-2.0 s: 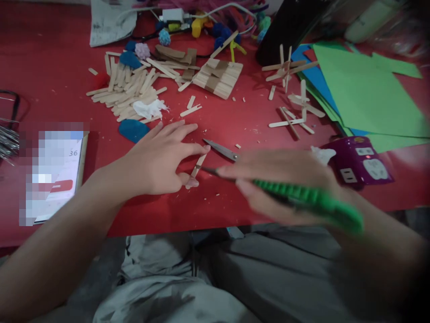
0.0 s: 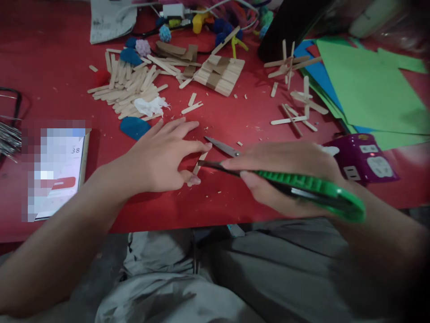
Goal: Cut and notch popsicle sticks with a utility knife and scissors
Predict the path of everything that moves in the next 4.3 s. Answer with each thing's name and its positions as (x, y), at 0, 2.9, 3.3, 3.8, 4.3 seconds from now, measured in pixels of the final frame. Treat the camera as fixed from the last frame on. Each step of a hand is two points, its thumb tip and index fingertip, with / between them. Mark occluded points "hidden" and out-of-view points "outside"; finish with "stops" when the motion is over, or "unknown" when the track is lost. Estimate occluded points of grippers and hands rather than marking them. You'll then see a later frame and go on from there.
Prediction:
green utility knife: (289, 184) (304, 186) (297, 191) (287, 206) (279, 210)
left hand: (197, 177)/(206, 150) (220, 176)/(211, 153) (217, 175)/(202, 147) (216, 174)/(201, 141) (203, 165)/(202, 149)
right hand: (240, 182)/(224, 187) (253, 165)/(244, 172) (251, 171)/(240, 172) (237, 183)/(224, 179) (243, 190)/(229, 182)

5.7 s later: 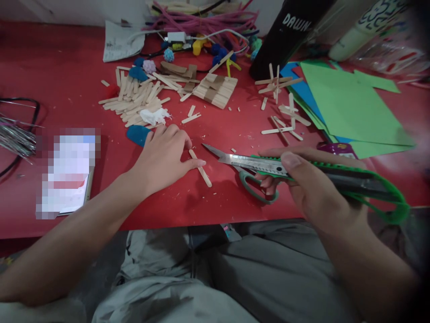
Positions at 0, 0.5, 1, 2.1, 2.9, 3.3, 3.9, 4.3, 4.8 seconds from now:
green utility knife: (316, 176) (318, 178) hidden hidden (243, 183) (241, 187) (235, 190) (240, 185) (242, 186)
notched popsicle stick: (200, 168) (198, 167) (196, 167) (189, 140) stops
left hand: (202, 161)/(187, 152) (199, 161)/(185, 152) (196, 160)/(185, 151) (189, 128)/(195, 128) (190, 130)/(196, 124) (189, 129)/(197, 123) (189, 129)/(196, 125) (191, 129)/(198, 127) (192, 132)/(198, 131)

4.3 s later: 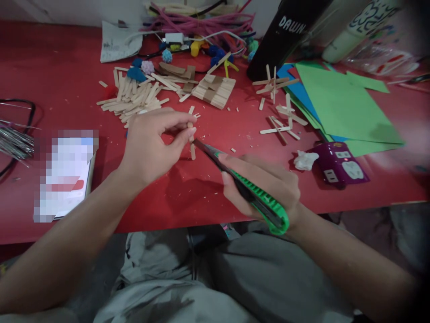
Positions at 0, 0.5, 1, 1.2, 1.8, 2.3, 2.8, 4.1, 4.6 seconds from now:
green utility knife: (243, 184) (245, 185) (241, 203) (239, 203) (248, 194) (240, 204) (254, 188) (243, 199) (250, 191)
left hand: (192, 130)/(199, 127) (193, 132)/(199, 131) (194, 133)/(201, 135) stops
right hand: (225, 176)/(214, 171) (225, 179)/(215, 172) (225, 185)/(214, 175) (225, 186)/(215, 176) (229, 183)/(219, 173) (226, 184)/(216, 174) (232, 179)/(225, 167) (228, 184)/(218, 174) (229, 182)/(218, 175)

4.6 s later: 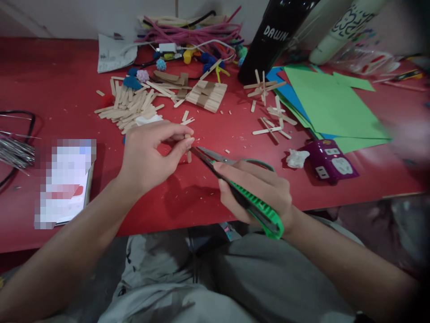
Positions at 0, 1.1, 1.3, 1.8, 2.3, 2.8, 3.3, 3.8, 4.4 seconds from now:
green utility knife: (241, 189) (232, 194) (241, 191) (238, 189) (236, 192) (237, 202) (242, 184) (257, 174) (251, 175)
notched popsicle stick: (188, 148) (188, 147) (191, 148) (190, 149) (190, 149) (190, 149) (193, 144) (199, 129) (198, 124)
left hand: (191, 139)/(196, 139) (191, 139)/(193, 134) (191, 140)/(193, 136) (190, 138)/(190, 136) (190, 138)/(191, 136) (191, 138)/(192, 135) (190, 136)/(189, 125) (204, 146)/(199, 158) (188, 147)/(190, 160)
right hand: (222, 183)/(210, 176) (220, 184)/(208, 175) (224, 182)/(216, 174) (219, 183)/(209, 173) (222, 178)/(211, 172) (220, 181)/(210, 174) (225, 176)/(218, 166) (235, 166)/(232, 149) (231, 167)/(223, 154)

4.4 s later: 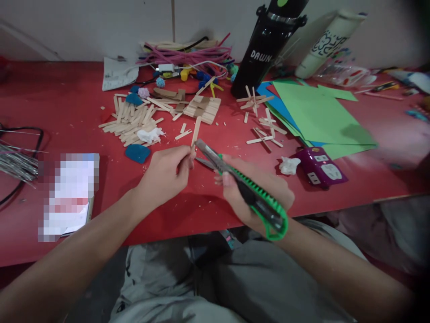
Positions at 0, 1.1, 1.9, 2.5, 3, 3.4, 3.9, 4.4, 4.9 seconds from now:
green utility knife: (243, 184) (249, 180) (237, 188) (242, 189) (245, 186) (251, 173) (246, 173) (244, 171) (255, 164)
right hand: (226, 176)/(218, 165) (228, 174)/(222, 161) (220, 179)/(213, 164) (227, 176)/(219, 164) (229, 176)/(221, 162) (231, 172)/(222, 157) (225, 174)/(217, 160) (224, 172)/(218, 157) (234, 155)/(227, 152)

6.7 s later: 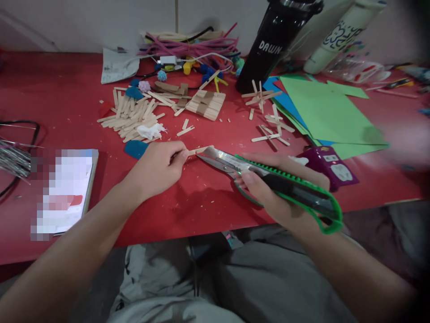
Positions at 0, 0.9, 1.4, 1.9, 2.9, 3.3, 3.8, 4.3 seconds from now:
green utility knife: (270, 181) (261, 187) (252, 179) (244, 172) (230, 196) (229, 194) (225, 204) (229, 201)
notched popsicle stick: (198, 151) (198, 162) (206, 164) (199, 154) (182, 155) stops
left hand: (185, 152)/(176, 166) (188, 162)/(180, 172) (195, 164)/(182, 176) (194, 142)/(184, 159) (184, 143)/(171, 152) stops
right hand: (243, 173)/(243, 161) (235, 177)/(229, 168) unknown

